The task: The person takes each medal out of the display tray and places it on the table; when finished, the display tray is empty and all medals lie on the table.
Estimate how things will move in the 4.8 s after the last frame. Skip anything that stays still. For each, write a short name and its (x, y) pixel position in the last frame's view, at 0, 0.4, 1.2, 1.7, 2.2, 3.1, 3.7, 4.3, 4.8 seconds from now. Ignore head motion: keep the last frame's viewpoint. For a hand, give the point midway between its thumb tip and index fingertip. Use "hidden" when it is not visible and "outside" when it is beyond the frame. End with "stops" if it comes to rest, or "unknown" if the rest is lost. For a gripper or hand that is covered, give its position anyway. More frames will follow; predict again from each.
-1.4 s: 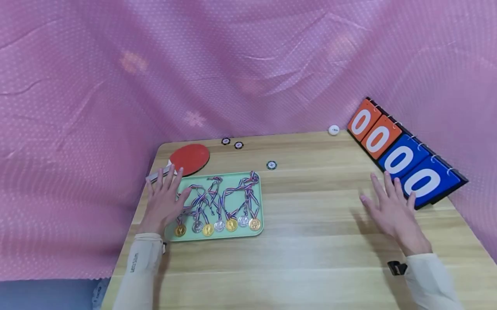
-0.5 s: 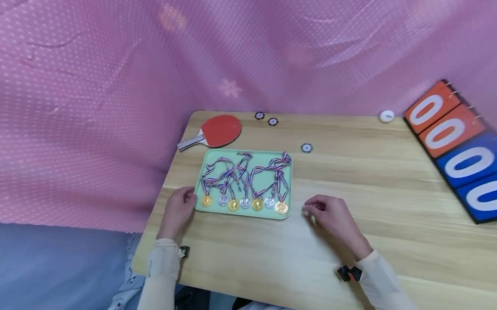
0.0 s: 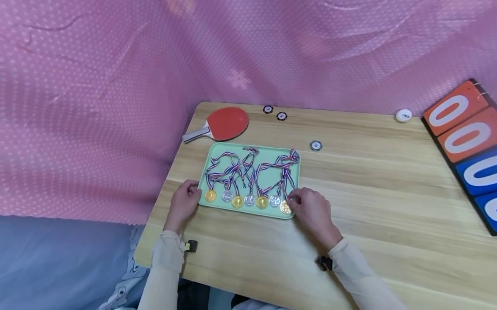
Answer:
bronze medal with striped ribbon: (286, 208) (286, 207) (311, 196) (325, 162) (411, 117) (441, 225) (446, 230) stops
right hand: (284, 200) (284, 198) (306, 186) (316, 150) (406, 108) (432, 210) (434, 216) (436, 214) (428, 197)

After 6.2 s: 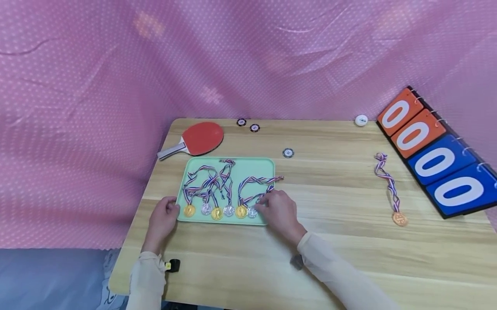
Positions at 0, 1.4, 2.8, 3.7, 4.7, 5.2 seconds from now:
silver medal with striped ribbon: (252, 213) (266, 206) (369, 176) (380, 207) (382, 211) (380, 212)
right hand: (253, 205) (266, 198) (368, 169) (376, 199) (377, 203) (376, 203)

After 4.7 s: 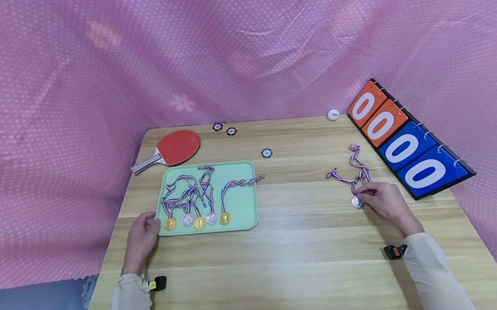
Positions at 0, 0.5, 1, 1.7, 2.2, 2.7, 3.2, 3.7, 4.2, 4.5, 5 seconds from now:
gold medal with striped ribbon: (224, 219) (224, 219) (224, 219) (224, 219) (224, 219) (226, 216) (236, 211) (273, 201) (316, 166) (327, 135) (333, 189)
right hand: (353, 194) (352, 194) (330, 184) (237, 204) (218, 212) (221, 208) (229, 203) (265, 193) (311, 156) (324, 128) (329, 180)

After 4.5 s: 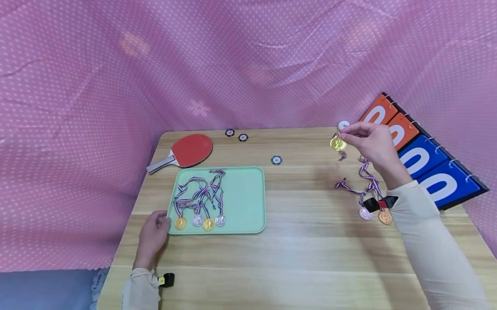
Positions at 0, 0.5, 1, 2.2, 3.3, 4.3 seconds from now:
gold medal with striped ribbon: (338, 144) (342, 198) (349, 210) stops
right hand: (335, 137) (338, 189) (343, 202) (341, 203) (258, 201) (220, 212)

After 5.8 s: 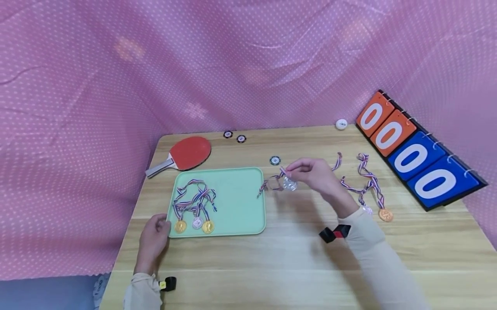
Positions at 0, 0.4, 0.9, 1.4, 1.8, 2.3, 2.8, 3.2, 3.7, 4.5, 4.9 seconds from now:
silver medal with striped ribbon: (290, 183) (312, 149) (323, 196) (327, 206) stops
right hand: (283, 173) (307, 140) (318, 187) (322, 198) (323, 199) (322, 200) (322, 200) (321, 199) (273, 196) (202, 217) (203, 219)

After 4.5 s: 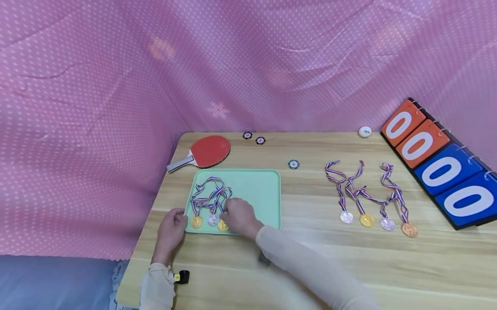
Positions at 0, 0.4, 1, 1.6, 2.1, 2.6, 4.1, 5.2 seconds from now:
gold medal with striped ribbon: (223, 226) (225, 225) (229, 222) (238, 213) (259, 208) (300, 173) (327, 200) (331, 212)
right hand: (219, 216) (220, 218) (225, 212) (227, 204) (249, 198) (295, 164) (323, 192) (325, 204)

